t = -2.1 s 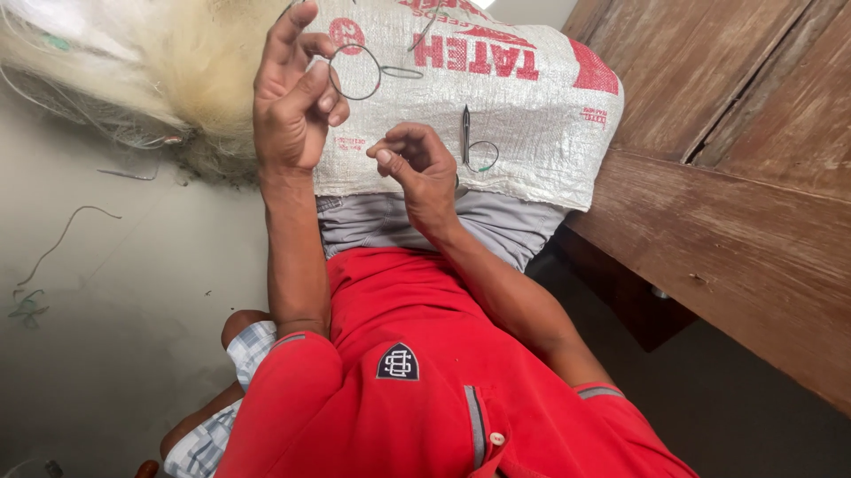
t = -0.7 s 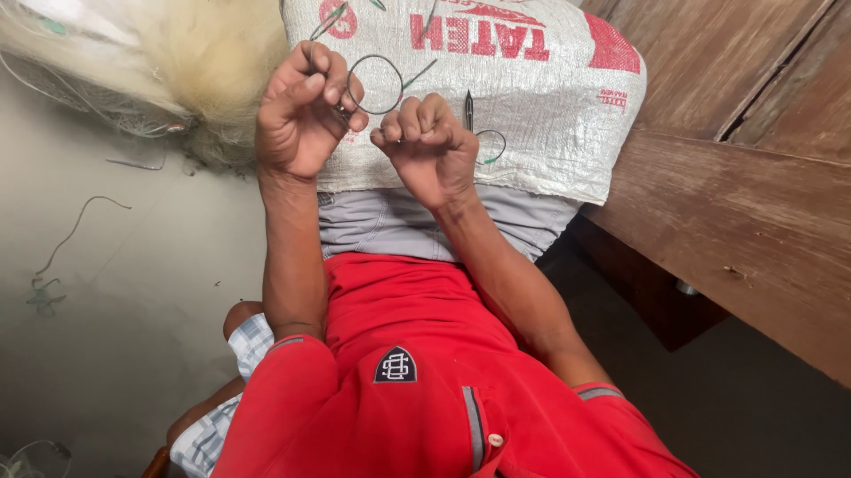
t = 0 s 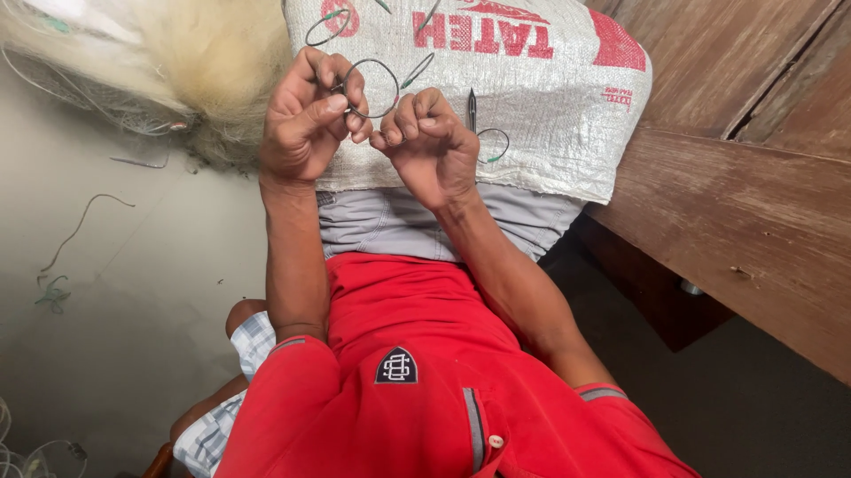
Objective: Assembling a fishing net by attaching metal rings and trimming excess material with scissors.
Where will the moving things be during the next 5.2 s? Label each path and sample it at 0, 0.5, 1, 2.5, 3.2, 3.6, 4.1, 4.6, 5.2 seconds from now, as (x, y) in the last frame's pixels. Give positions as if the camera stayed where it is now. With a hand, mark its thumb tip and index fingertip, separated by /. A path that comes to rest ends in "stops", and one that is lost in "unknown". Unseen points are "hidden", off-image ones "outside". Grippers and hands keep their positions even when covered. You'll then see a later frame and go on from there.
clear fishing net with metal rings: (370, 80) (367, 83) (365, 82) (324, 68) outside outside outside outside outside
left hand: (342, 101)/(326, 86) (341, 101)/(325, 88) (342, 106)/(326, 89) (285, 112)/(263, 87) outside unknown
right hand: (423, 130)/(426, 124) (425, 129)/(430, 127) (425, 124)/(430, 123) (379, 142)/(381, 135) outside outside outside (790, 66)/(800, 44) (632, 115)/(635, 105)

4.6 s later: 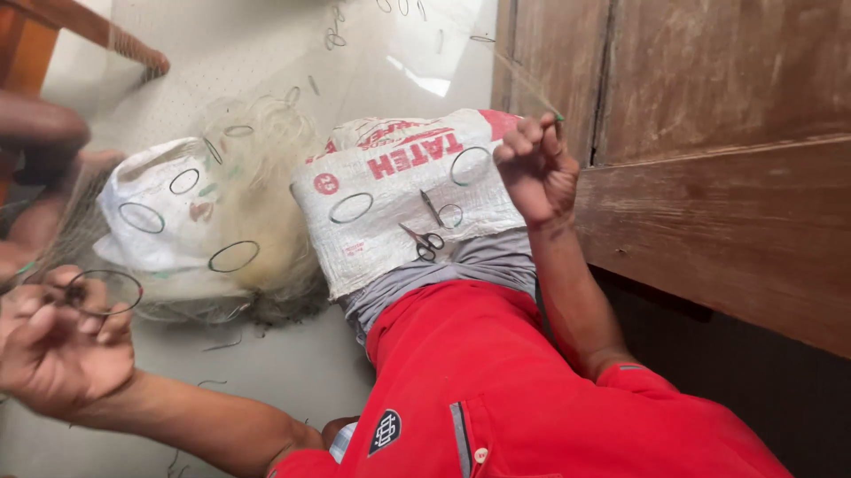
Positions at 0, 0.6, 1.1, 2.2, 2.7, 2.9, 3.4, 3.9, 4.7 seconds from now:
clear fishing net with metal rings: (266, 166) (310, 166) (306, 159) (315, 131) (214, 236) (191, 264) (279, 188) (349, 153) (340, 163)
left hand: (46, 317)/(36, 312) (174, 257)/(165, 254) (190, 241)/(181, 238) (289, 166)/(305, 154) (60, 472)/(130, 420) outside (77, 294)/(110, 271) (258, 193)/(275, 195) (261, 192)/(280, 200)
right hand: (550, 133)/(548, 122) (503, 181)/(501, 176) (492, 183)/(491, 176) (341, 186)/(332, 180) (341, 134)/(317, 148) (332, 110)/(304, 135) (457, 107)/(463, 88) (536, 158)/(544, 144) (483, 181)/(490, 169)

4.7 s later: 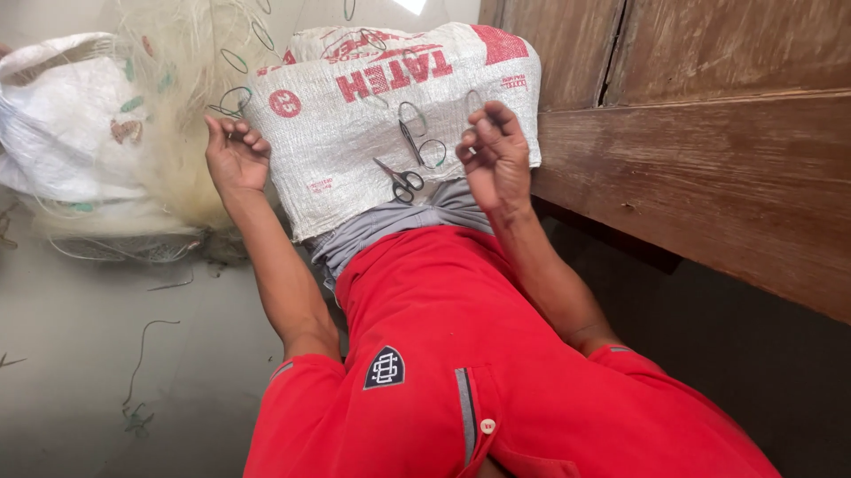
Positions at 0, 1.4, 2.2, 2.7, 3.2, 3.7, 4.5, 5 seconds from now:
clear fishing net with metal rings: (306, 86) (322, 85) (306, 65) (290, 113) (291, 164) (296, 183) stops
left hand: (205, 117)/(230, 128) (252, 113)/(304, 118) (278, 93)/(293, 103) (265, 141)/(268, 134) (272, 198)/(275, 192) (297, 203)/(279, 208) (301, 214)/(279, 221) (303, 211)/(285, 218)
right hand: (480, 122)/(490, 108) (349, 120)/(353, 98) (329, 129)/(329, 109) (350, 151)/(352, 135) (347, 193)/(348, 181) (355, 210)/(353, 206) (350, 209)/(347, 204) (352, 209)/(346, 195)

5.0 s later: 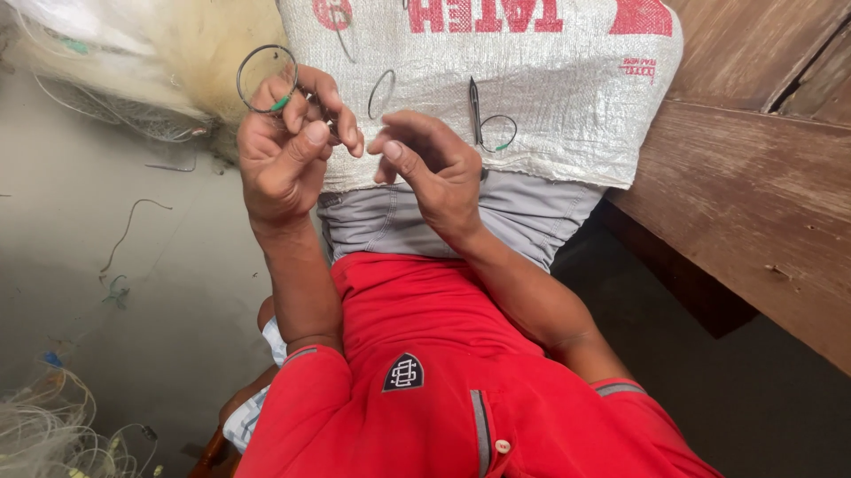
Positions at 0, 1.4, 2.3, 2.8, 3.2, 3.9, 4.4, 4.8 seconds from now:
clear fishing net with metal rings: (326, 77) (348, 86) (346, 87) (349, 84) (344, 89) (347, 94) stops
left hand: (323, 129)/(296, 131) (342, 138)/(314, 147) (344, 138)/(290, 134) (336, 136)/(296, 134) (353, 142)/(303, 138) (365, 141)/(322, 146) (375, 137)/(330, 144) (373, 137)/(324, 141)
right hand: (392, 148)/(388, 126) (396, 130)/(387, 114) (428, 119)/(418, 119) (403, 157)/(397, 149) (393, 130)/(375, 124) (393, 146)/(387, 132) (410, 124)/(410, 140) (422, 124)/(418, 138)

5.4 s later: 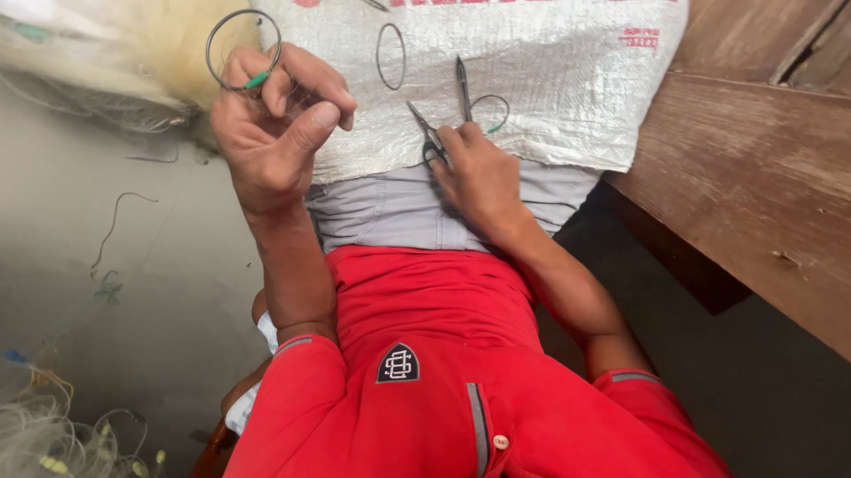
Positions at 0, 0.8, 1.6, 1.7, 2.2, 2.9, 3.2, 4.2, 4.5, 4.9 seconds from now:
clear fishing net with metal rings: (312, 60) (298, 66) (312, 74) (313, 74) (309, 81) (309, 85) (306, 82) (306, 87) stops
small black scissors: (429, 135) (448, 165) (393, 136) (390, 136) (387, 143) (392, 149) (392, 149) (384, 149) (381, 151) (380, 155)
left hand: (330, 108)/(266, 109) (342, 108)/(275, 111) (353, 123)/(283, 117) (353, 123)/(284, 118) (352, 132)/(286, 123) (354, 131)/(286, 126) (344, 125)/(277, 122) (345, 124)/(283, 130) stops
right hand: (438, 159)/(446, 133) (442, 185)/(443, 144) (389, 144)/(402, 110) (386, 145)/(398, 114) (382, 154)/(394, 121) (384, 153)/(392, 131) (383, 157)/(394, 129) (374, 163)/(386, 129) (371, 163)/(383, 129) (369, 166)/(384, 136)

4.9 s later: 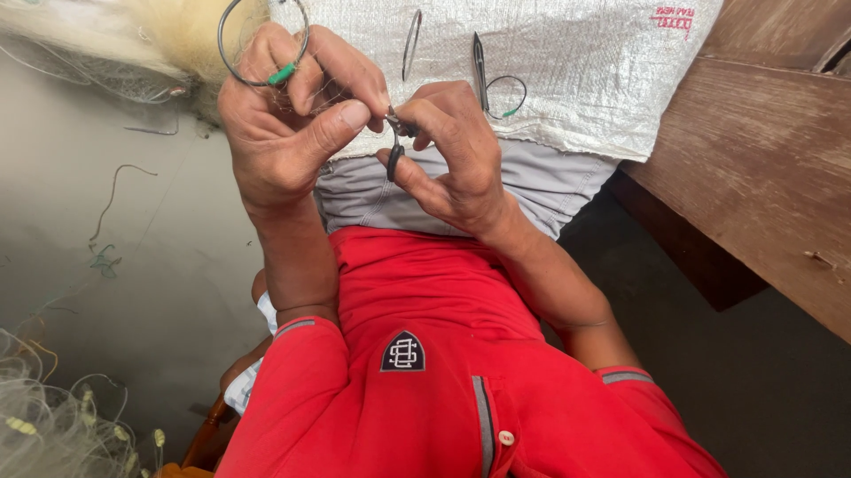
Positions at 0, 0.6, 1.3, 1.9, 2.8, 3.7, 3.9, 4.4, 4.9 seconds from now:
clear fishing net with metal rings: (323, 58) (311, 46) (301, 26) (307, 35) (309, 38) (323, 41) (326, 40) (322, 42) (310, 36)
small black scissors: (396, 134) (434, 139) (434, 102) (420, 80) (428, 80) (430, 91) (428, 88) (429, 91) (442, 87)
left hand: (364, 104)/(294, 103) (348, 90)/(287, 91) (330, 39)/(287, 58) (352, 46)/(285, 77) (358, 51)/(290, 78) (383, 70)/(307, 84) (385, 72)/(312, 84) (384, 77)/(308, 85) (382, 70)/(305, 88)
right hand: (384, 145)/(402, 113) (409, 149)/(424, 122) (432, 120)/(440, 84) (429, 94)/(436, 55) (457, 78)/(443, 55) (442, 94)/(444, 67) (442, 92)/(443, 66) (453, 87)/(442, 71) (436, 101)/(447, 73)

